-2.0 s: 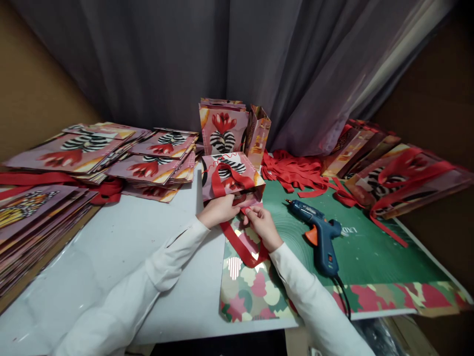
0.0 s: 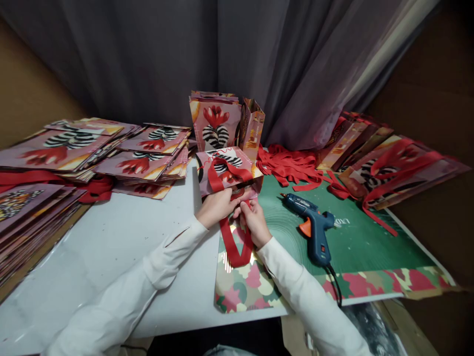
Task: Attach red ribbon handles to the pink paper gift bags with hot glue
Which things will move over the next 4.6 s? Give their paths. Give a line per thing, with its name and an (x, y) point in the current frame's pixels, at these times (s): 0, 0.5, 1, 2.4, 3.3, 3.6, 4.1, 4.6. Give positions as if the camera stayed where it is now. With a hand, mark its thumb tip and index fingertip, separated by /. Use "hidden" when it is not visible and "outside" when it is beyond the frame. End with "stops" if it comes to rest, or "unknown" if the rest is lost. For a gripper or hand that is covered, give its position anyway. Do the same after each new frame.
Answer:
pink zebra-print paper gift bag: (227, 170) (227, 172) (228, 173) (225, 182) stops
red ribbon handle: (236, 244) (237, 242) (238, 241) (236, 244) (237, 230) (238, 229) (231, 252) (230, 259)
left hand: (238, 199)/(233, 197) (240, 199)/(234, 195) (232, 197)/(233, 193) (218, 232)/(232, 221) (208, 233)/(226, 222) (207, 233)/(227, 221) (206, 235)/(219, 229) (207, 239)/(219, 231)
right hand: (240, 198)/(243, 204) (241, 197)/(238, 207) (248, 196)/(261, 185) (245, 192)/(242, 181) (217, 261)/(213, 238) (220, 261)/(217, 242) (227, 229)/(214, 219) (222, 227)/(215, 217)

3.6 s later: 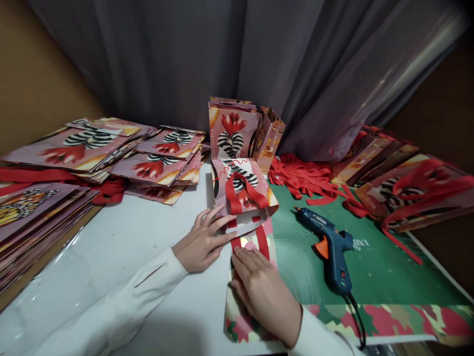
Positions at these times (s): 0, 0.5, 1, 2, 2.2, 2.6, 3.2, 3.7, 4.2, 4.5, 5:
red ribbon handle: (251, 244) (243, 269) (241, 276) (246, 267) (248, 267) (251, 263) stops
blue hot glue gun: (332, 241) (332, 241) (332, 241) (332, 241) (332, 241) (332, 241) (332, 238) (367, 246) (278, 235) (268, 231) (256, 223)
left hand: (218, 246)/(240, 235) (218, 248)/(231, 242) (218, 252)/(231, 244) (217, 247)/(242, 237) (217, 247)/(242, 237) (217, 247)/(242, 236) (217, 247)/(241, 235) (213, 249)/(238, 237) (207, 251)/(236, 238) (206, 252)/(233, 240) (204, 253)/(232, 237)
right hand: (233, 280)/(229, 257) (240, 242)/(226, 231) (234, 240)/(227, 228) (258, 252)/(256, 231) (261, 251)/(255, 233) (266, 249)/(257, 231) (322, 249)/(333, 256) (353, 271)/(344, 271) (297, 258)/(282, 243) (283, 249)/(274, 241) (268, 246)/(261, 236)

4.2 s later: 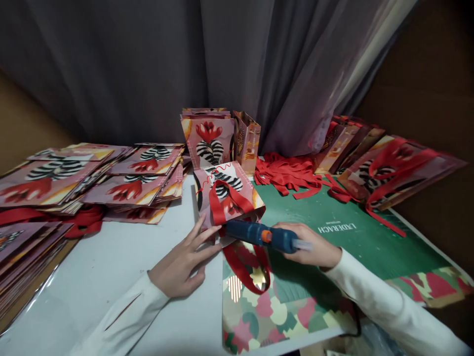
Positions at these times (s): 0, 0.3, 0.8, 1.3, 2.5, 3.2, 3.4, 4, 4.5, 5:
pink zebra-print paper gift bag: (227, 196) (227, 196) (224, 196) (226, 198) (229, 198) (220, 199) (219, 200) stops
blue hot glue gun: (266, 235) (257, 232) (246, 225) (246, 226) (265, 224) (270, 224) (271, 224) (265, 226) (256, 229) (287, 230)
left hand: (198, 265)/(225, 246) (196, 267)/(223, 248) (195, 268)/(221, 246) (192, 272)/(221, 249) (197, 271)/(222, 251) (205, 272)/(220, 256) (207, 273)/(221, 256) (210, 273)/(221, 255) (211, 271)/(222, 253) (207, 273)/(220, 256)
right hand: (286, 254)/(270, 242) (274, 248)/(264, 241) (259, 248)/(251, 239) (256, 248)/(251, 244) (276, 244)/(274, 240) unknown

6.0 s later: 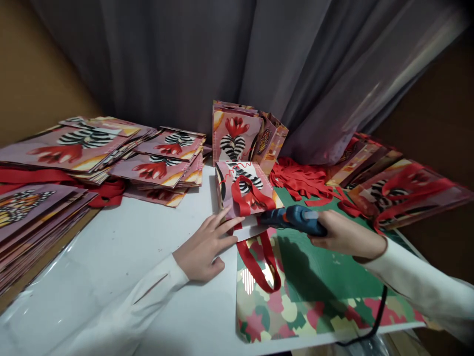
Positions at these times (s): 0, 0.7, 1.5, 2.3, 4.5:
blue hot glue gun: (291, 219) (293, 222) (262, 224) (268, 223) (294, 220)
right hand: (315, 239)/(310, 233) (306, 243)/(300, 238) (271, 247)/(267, 240) (279, 245)/(277, 239) (302, 235)/(317, 236)

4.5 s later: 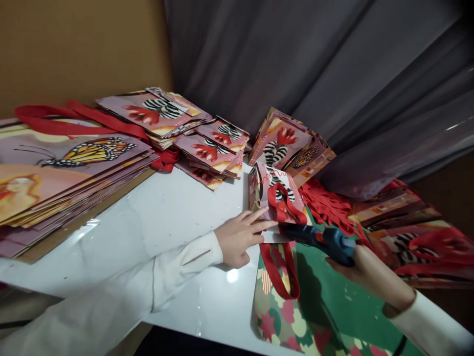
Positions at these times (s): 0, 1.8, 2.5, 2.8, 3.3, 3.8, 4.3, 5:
blue hot glue gun: (322, 239) (320, 237) (304, 236) (314, 238) (345, 254) (374, 256) (387, 273) (427, 279)
left hand: (245, 255)/(261, 245) (255, 256)/(268, 241) (255, 259)/(270, 241) (254, 257)/(269, 242) (249, 253)/(265, 242) (252, 242)/(267, 238) (261, 232)/(263, 229) (262, 233)/(267, 207)
right hand: (328, 256)/(344, 263) (335, 253)/(345, 260) (330, 246)/(326, 245) (332, 253)/(332, 251) (332, 268)/(334, 267) (340, 264)/(335, 262) (358, 269)/(349, 269) (334, 252)/(324, 242)

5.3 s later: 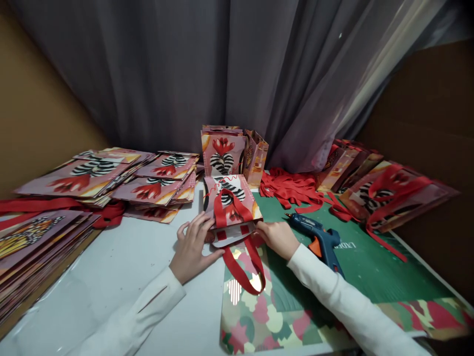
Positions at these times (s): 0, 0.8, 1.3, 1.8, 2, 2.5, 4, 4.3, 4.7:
red ribbon handle: (245, 267) (245, 267) (243, 251) (242, 251) (243, 252) (242, 267) (237, 246) (241, 245) (237, 255)
left hand: (222, 247)/(215, 222) (223, 238)/(209, 214) (227, 239)/(209, 215) (227, 237)/(209, 214) (225, 234)/(209, 212) (225, 244)/(228, 229) (221, 234)/(228, 229) (224, 234)/(231, 235) (228, 238)/(233, 236)
right hand: (259, 230)/(259, 232) (265, 238)/(263, 243) (231, 283)/(222, 265) (231, 283)/(222, 263) (234, 283)/(226, 263) (254, 271)/(246, 252) (229, 265)/(219, 250) (227, 267)/(219, 252) (237, 267)/(227, 247)

